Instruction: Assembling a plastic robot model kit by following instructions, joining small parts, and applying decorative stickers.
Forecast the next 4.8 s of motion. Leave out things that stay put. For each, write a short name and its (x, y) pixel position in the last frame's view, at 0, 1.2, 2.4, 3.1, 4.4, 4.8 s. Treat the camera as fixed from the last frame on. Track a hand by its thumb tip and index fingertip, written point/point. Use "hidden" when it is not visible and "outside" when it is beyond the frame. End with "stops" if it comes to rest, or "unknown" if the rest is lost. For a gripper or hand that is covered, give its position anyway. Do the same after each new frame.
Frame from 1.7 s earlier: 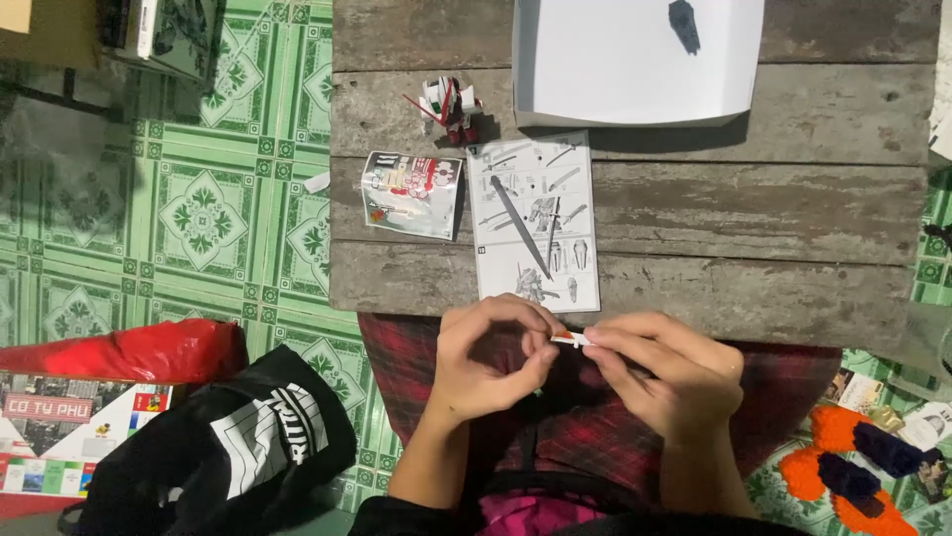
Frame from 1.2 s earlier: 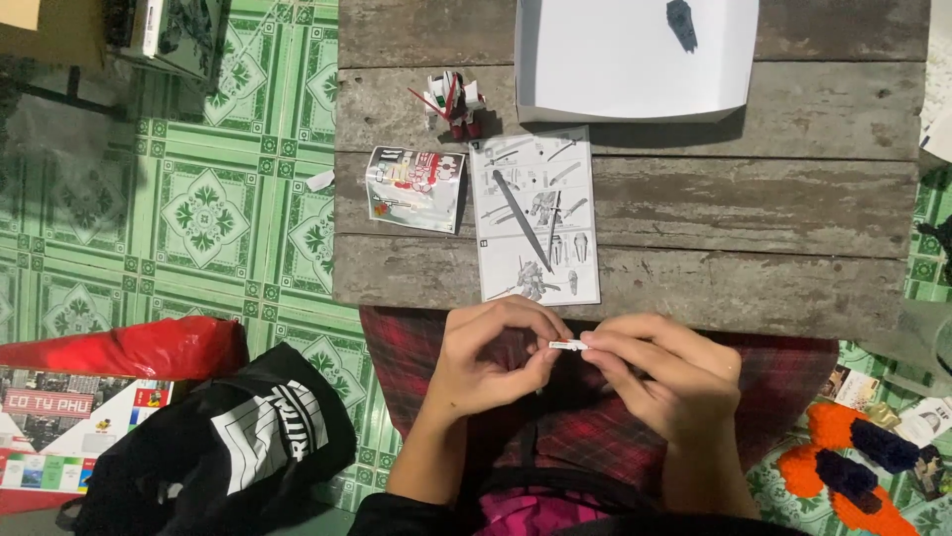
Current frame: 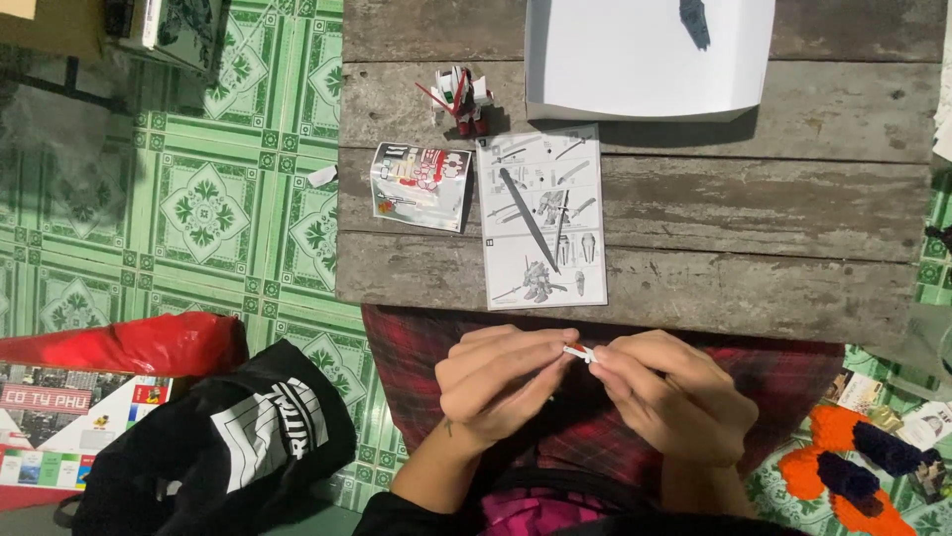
white model scabbard with red and gold trim: (583, 354) (582, 343) (589, 338) (593, 350) (649, 300) (644, 286)
left hand: (570, 358)/(561, 345) (559, 349)/(559, 334) (548, 341)/(545, 324) (554, 343)/(558, 318) (567, 260)/(567, 245) (567, 273)/(578, 254)
right hand: (591, 360)/(601, 358) (599, 347)/(605, 348) (568, 339)/(572, 337) (574, 351)/(588, 342) (635, 300)/(658, 293) (635, 297)/(675, 253)

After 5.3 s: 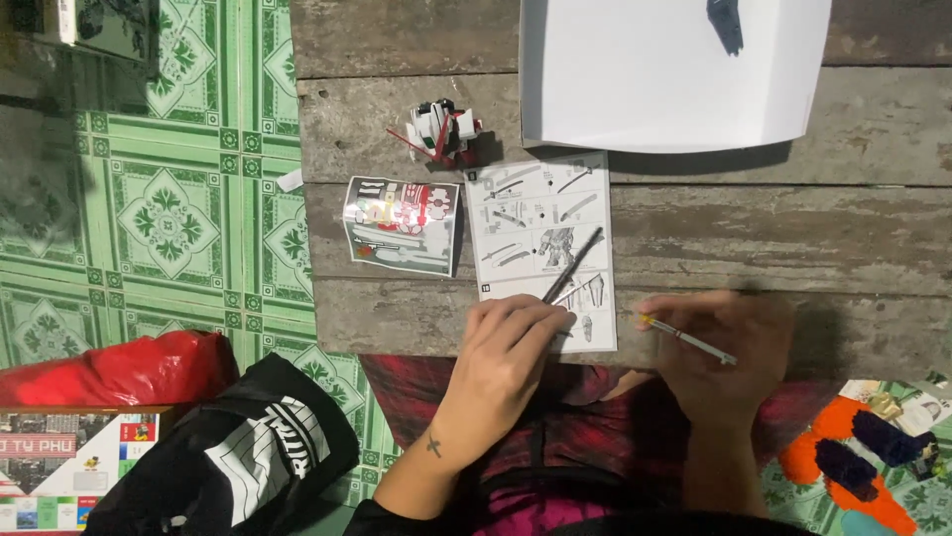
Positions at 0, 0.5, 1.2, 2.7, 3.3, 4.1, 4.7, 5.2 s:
white model scabbard with red and gold trim: (689, 339) (670, 317) (598, 291) (590, 211) (653, 294) (686, 311) (697, 315) (655, 324)
thin model katana: hidden hidden hidden hidden (457, 326) hidden hidden (474, 336)
dark metal tweezers: (570, 270) (583, 295) (570, 302) (570, 302) (570, 302) (594, 293) (609, 319) (583, 319)
left hand: (557, 346)/(567, 313) (545, 347)/(554, 320) (441, 265)/(428, 232) (414, 268)/(410, 246) (449, 326)/(446, 322) (595, 335)/(599, 305) (626, 381)/(632, 356) (457, 349)/(445, 338)
right hand: (673, 329)/(726, 295) (650, 320)/(660, 305) (612, 296)/(613, 282) (618, 211)/(621, 202) (679, 298)/(692, 284) (710, 319)/(721, 315) (717, 324)/(729, 319) (679, 326)/(681, 326)

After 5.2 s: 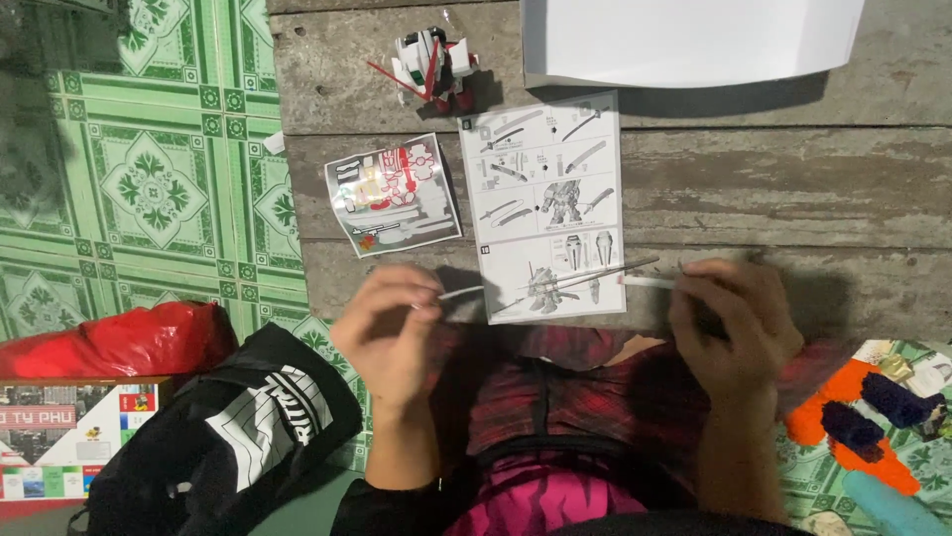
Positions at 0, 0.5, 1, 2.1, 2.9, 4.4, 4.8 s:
white model scabbard with red and gold trim: (657, 281) (608, 275) (632, 303) (651, 321) (647, 324) (611, 326) (615, 312)
thin model katana: (460, 293) (501, 277) (507, 281) (521, 308) (530, 313) (545, 320) (545, 311)
dark metal tweezers: (580, 278) (552, 278) (603, 285) stops
left hand: (443, 308)/(429, 297) (492, 278)/(477, 281) (486, 288)/(471, 282) (487, 307)/(469, 300) (500, 313)/(482, 305) (547, 319)/(542, 321) (540, 310)/(545, 313)
right hand: (683, 284)/(685, 283) (607, 284)/(617, 280) (657, 297)/(664, 297) (678, 328)/(704, 310) (673, 334)/(693, 318) (625, 323)/(633, 324) (637, 310)/(621, 297)

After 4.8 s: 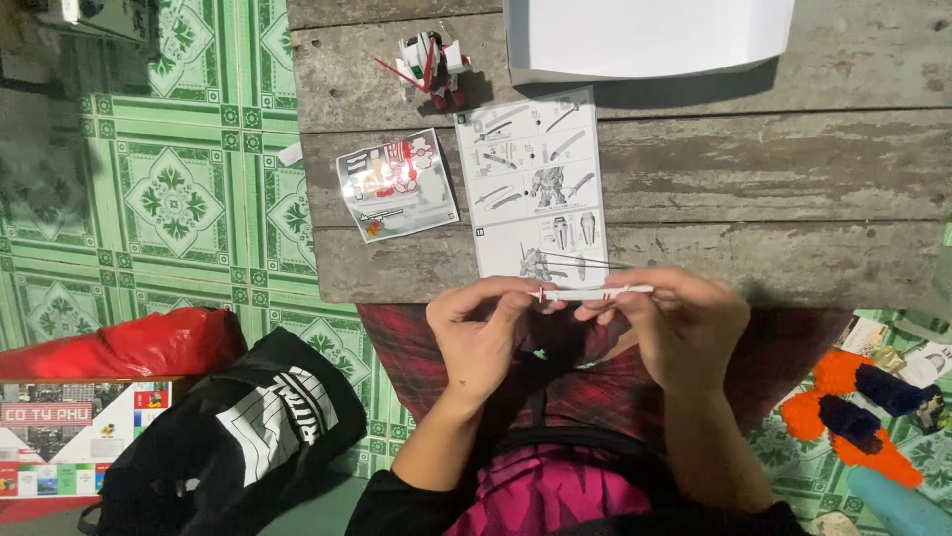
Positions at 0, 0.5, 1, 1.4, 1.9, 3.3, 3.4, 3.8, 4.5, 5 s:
white model scabbard with red and gold trim: (598, 293) (611, 261) (660, 260) (691, 258) (654, 229) (714, 250) (715, 249) (722, 250) (678, 284) (650, 304)
thin model katana: (535, 295) (551, 277) (608, 257) (628, 250) (599, 217) (634, 229) (635, 228) (640, 230) (596, 269) hidden
white and red robot model: (431, 70) (431, 70) (431, 70) (431, 74) (431, 87) (442, 197) (441, 197) (443, 209) (476, 262) (527, 301)
left hand: (530, 292)/(535, 298) (544, 287)/(543, 277) (395, 133)/(368, 68) (418, 125)/(407, 98) (430, 130)/(422, 122) (446, 246)/(421, 227) (442, 246)/(418, 228) (436, 258)/(425, 233) (456, 280)/(462, 251) (507, 312)/(514, 281)
right hand: (617, 290)/(605, 282) (579, 272)/(579, 259) (619, 271)/(624, 254) (654, 262)/(664, 252) (611, 219)/(618, 217) (670, 244)/(694, 236) (667, 243)/(693, 236) (673, 243)/(700, 239) (625, 280)/(649, 277) (626, 300)/(602, 300)

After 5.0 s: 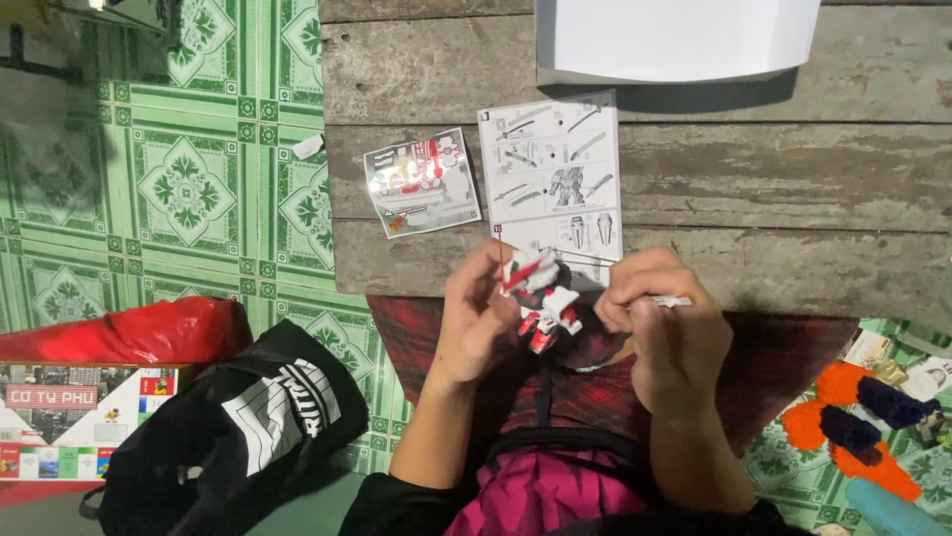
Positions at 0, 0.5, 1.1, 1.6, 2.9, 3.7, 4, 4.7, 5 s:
white model scabbard with red and gold trim: (666, 301) (648, 315) (669, 357) (648, 379) (689, 282) (682, 283) (666, 292) (630, 374) (597, 383)
white and red robot model: (541, 295) (561, 291) (562, 302) (567, 302) (539, 271) (557, 287) (557, 288) (569, 305) (572, 312)
left hand: (520, 306)/(527, 276) (554, 319)/(543, 252) (551, 324)/(556, 263) (566, 333)/(553, 265) (553, 300)/(532, 237) (553, 309)/(551, 245) (551, 311)/(549, 246) (565, 337)/(557, 268) (573, 350)/(565, 283)
right hand: (643, 295)/(618, 295) (581, 313)/(594, 288) (590, 321)/(599, 300) (606, 311)/(605, 304) (681, 305)/(631, 239) (669, 308)/(665, 251) (650, 295)/(653, 282) (623, 361)/(635, 359) (600, 368)/(606, 367)

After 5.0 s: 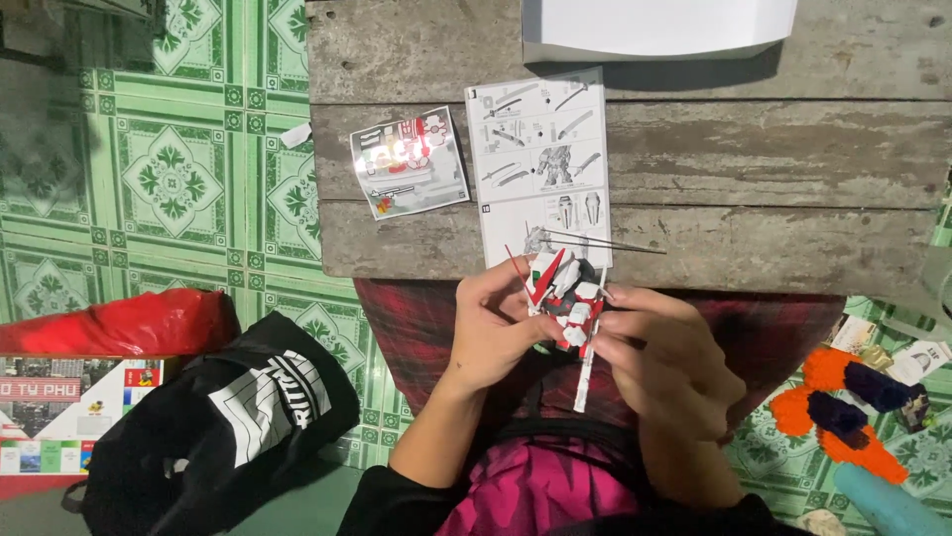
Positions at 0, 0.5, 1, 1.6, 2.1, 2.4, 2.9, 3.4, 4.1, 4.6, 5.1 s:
white model scabbard with red and gold trim: (588, 362) (581, 367) (587, 365) (562, 342) (559, 341) (561, 360) (591, 363) (591, 368) (598, 367) stops
thin model katana: (601, 283) (602, 286) (606, 281) (614, 288) (614, 289) (612, 306) hidden hidden hidden hidden hidden
white and red robot model: (564, 296) (562, 300) (570, 300) (571, 293) (573, 293) (572, 309) (567, 297) (565, 320) (568, 324) (567, 318) (566, 316)
left hand: (565, 334)/(557, 268) (566, 335)/(560, 278) (575, 339)/(568, 294) (564, 324)/(567, 273) (570, 319)/(574, 270) (579, 326)/(582, 281) (579, 338)/(553, 261) (577, 348)/(549, 274) stops
right hand: (591, 347)/(596, 345) (597, 353)/(598, 345) (602, 347)/(606, 346) (612, 308)/(615, 313) (600, 313)/(616, 291) (598, 323)/(611, 307) (609, 347)/(624, 306) (592, 367)/(591, 352) (609, 362)/(601, 345) (602, 331)/(611, 303) (614, 327)/(616, 298)

